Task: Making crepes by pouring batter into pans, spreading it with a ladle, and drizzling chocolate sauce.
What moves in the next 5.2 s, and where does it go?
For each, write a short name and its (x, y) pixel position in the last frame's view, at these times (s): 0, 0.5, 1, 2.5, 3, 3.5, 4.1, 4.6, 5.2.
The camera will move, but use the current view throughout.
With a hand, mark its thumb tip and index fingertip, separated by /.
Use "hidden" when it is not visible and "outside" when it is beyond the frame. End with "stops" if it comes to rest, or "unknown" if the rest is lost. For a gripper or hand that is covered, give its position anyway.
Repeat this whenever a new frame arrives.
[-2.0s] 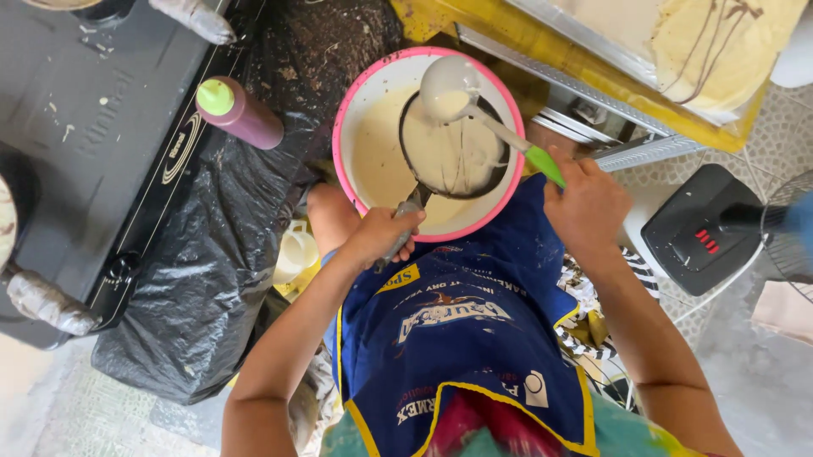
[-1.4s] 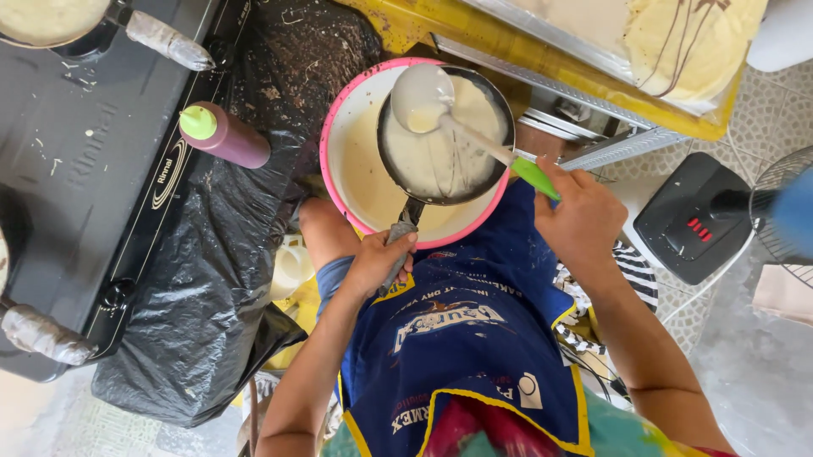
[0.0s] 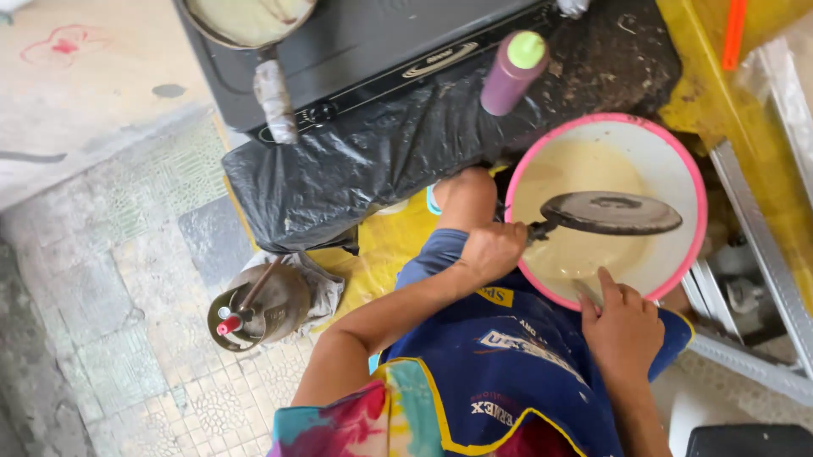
black crepe pan with wrapped handle: (611, 213) (582, 205) (558, 173) hidden hidden outside stops
black crepe pan with wrapped handle: (248, 10) (248, 10) outside outside outside (638, 17) (380, 109) (593, 239) (563, 192)
ladle with green handle: (583, 291) hidden hidden (595, 303) stops
chocolate sauce squeeze bottle with green cap: (513, 74) (513, 74) (513, 74) (513, 74) (513, 74) (520, 74) (530, 75) (677, 255) (679, 268)
left hand: (515, 236)/(513, 238) (497, 212)/(486, 217) (455, 166)/(450, 180) unknown
right hand: (580, 298)/(601, 275) (358, 170)/(354, 147) (242, 53)/(250, 73) outside outside (667, 230)/(613, 240) (501, 81)/(551, 44) (643, 268)/(690, 225) (637, 251)/(684, 221)

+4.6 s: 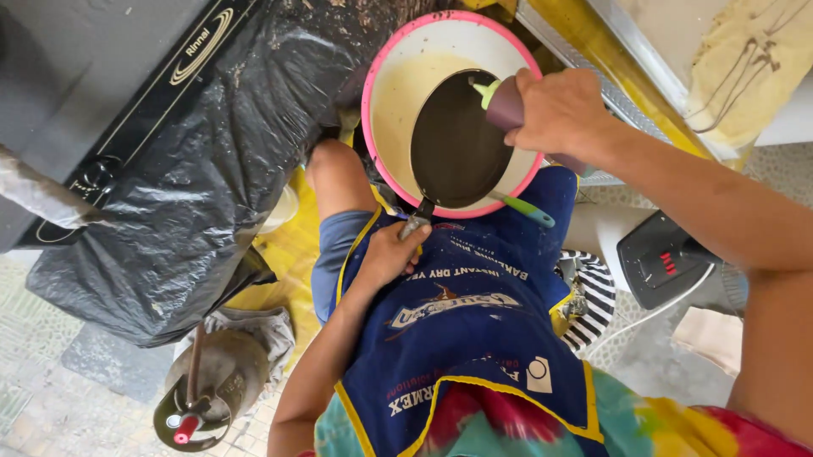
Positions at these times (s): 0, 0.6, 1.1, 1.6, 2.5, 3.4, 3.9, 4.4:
black crepe pan with wrapped handle: (462, 140) (410, 109) (84, 86) (397, 27) (675, 281) (112, 42) (172, 96) (412, 104)
ladle with green handle: (511, 202) (511, 202) (511, 202) (511, 202) (511, 202) (511, 202) (511, 202) (510, 166)
chocolate sauce squeeze bottle with green cap: (527, 117) (531, 128) outside (273, 8) stops
left hand: (428, 228)/(420, 242) (387, 223)/(391, 237) (250, 237)/(275, 246) (398, 164)/(397, 176) (591, 293)/(568, 303) (264, 218)/(272, 214) (270, 244)/(281, 241) (373, 210)/(353, 219)
right hand: (506, 144)/(524, 84) (487, 134)/(514, 83) (259, 37)/outside unknown

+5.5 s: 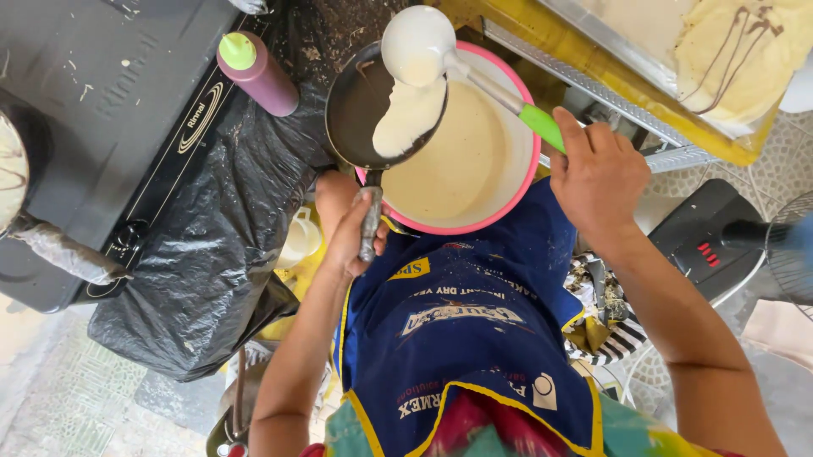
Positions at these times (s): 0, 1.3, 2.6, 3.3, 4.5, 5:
black crepe pan with wrapped handle: (386, 105) (470, 133) (451, 146) (454, 125) outside outside
black crepe pan with wrapped handle: (252, 5) (252, 5) (252, 5) (252, 5) outside outside
ladle with green handle: (480, 84) (549, 126) (496, 202) (508, 211) stops
left hand: (369, 192)/(390, 211) (433, 227)/(425, 236) (373, 224)/(368, 214) (400, 210)/(387, 215) outside unknown
right hand: (568, 151)/(557, 113) (607, 193)/(614, 165) (533, 219)/(522, 206) (448, 90)/(470, 101) (670, 77)/(615, 67) (769, 70)/outside

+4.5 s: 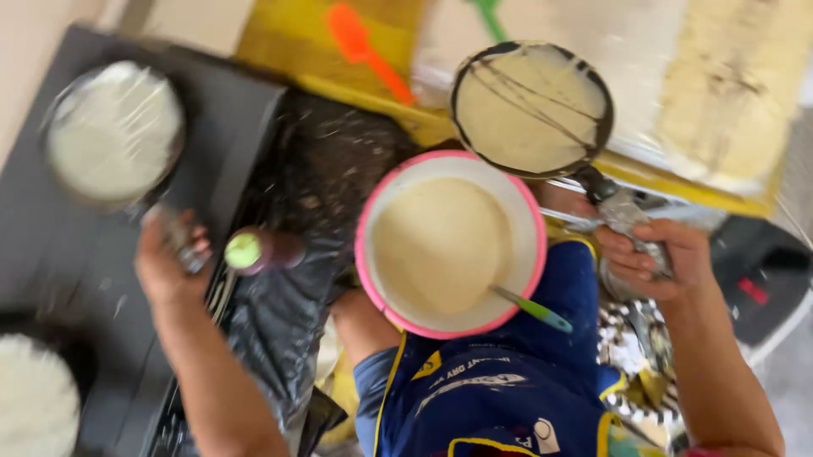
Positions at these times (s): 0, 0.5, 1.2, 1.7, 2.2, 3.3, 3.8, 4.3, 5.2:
black crepe pan with wrapped handle: (113, 135) (186, 279) stops
black crepe pan with wrapped handle: (532, 109) (770, 49) (733, 63) (163, 323) (249, 342) (358, 287) (231, 365) (412, 285) (426, 263)
ladle with green handle: (521, 303) (521, 303) (521, 303) (521, 303) (521, 303) (521, 303) (522, 302) (523, 301) (493, 292)
chocolate sauce squeeze bottle with green cap: (263, 250) (263, 250) (263, 250) (286, 253) (314, 256) (475, 253) (277, 250) (277, 267) (277, 267)
right hand: (639, 232)/(584, 214) (746, 138)/(795, 97) (734, 107)/(756, 64) (346, 320)/(334, 321) (290, 287)/(292, 237) (442, 270)/(450, 224) (272, 278)/(271, 239) (552, 296)/(559, 303) (585, 321)/(565, 289)

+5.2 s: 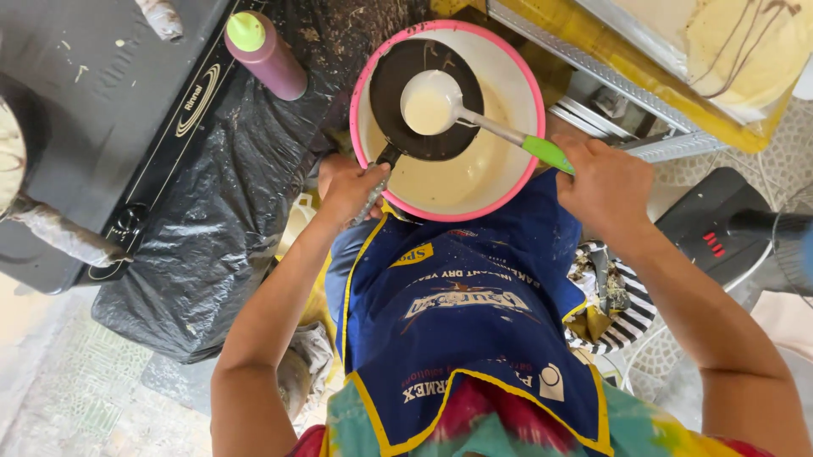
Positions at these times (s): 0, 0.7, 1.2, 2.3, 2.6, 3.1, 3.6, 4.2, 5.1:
black crepe pan with wrapped handle: (426, 99) (389, 78) (446, 132) (482, 115) (496, 117) (465, 111) (467, 107) (395, 69) (428, 79)
ladle with green handle: (489, 126) (474, 87) (500, 116) (550, 94) (521, 92) (525, 109) (539, 97) (497, 162) (517, 109)
left hand: (388, 165)/(378, 193) (407, 191)/(413, 208) (416, 173)/(412, 196) (446, 224)/(439, 235) (453, 229)/(449, 241) (435, 221)/(426, 234) (432, 217)/(424, 229) (384, 213)/(376, 222) (415, 196)/(411, 209)
right hand: (571, 173)/(560, 137) (574, 159)/(557, 122) (564, 179)/(562, 147) (615, 171)/(620, 130) (598, 168)/(592, 121) (607, 175)/(599, 141) (608, 178)/(610, 139) (543, 191)/(532, 174) (566, 188)/(575, 156)

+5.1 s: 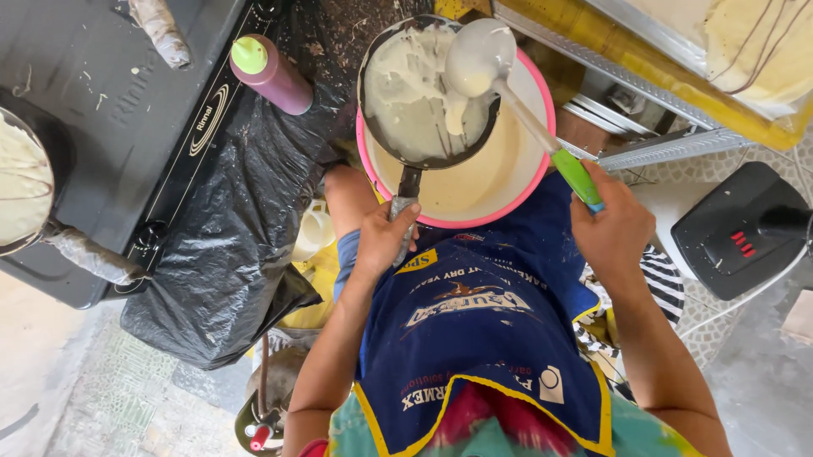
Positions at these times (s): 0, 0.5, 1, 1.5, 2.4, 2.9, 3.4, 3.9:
black crepe pan with wrapped handle: (17, 180) (17, 180) (17, 180) (17, 180) outside (473, 15) outside outside
black crepe pan with wrapped handle: (428, 91) (426, 98) (468, 122) (425, 109) (31, 143) outside hidden hidden
ladle with green handle: (523, 114) (531, 107) (500, 195) (506, 203) stops
left hand: (419, 208)/(415, 221) (412, 203)/(400, 217) (393, 200)/(372, 201) (412, 206)/(402, 214) (145, 223)/(167, 229) (58, 231)/(87, 231) unknown
right hand: (574, 196)/(581, 164) (577, 185)/(589, 155) (535, 223)/(521, 207) (500, 224)/(503, 198) outside (570, 170)/(521, 149) (810, 68)/outside outside

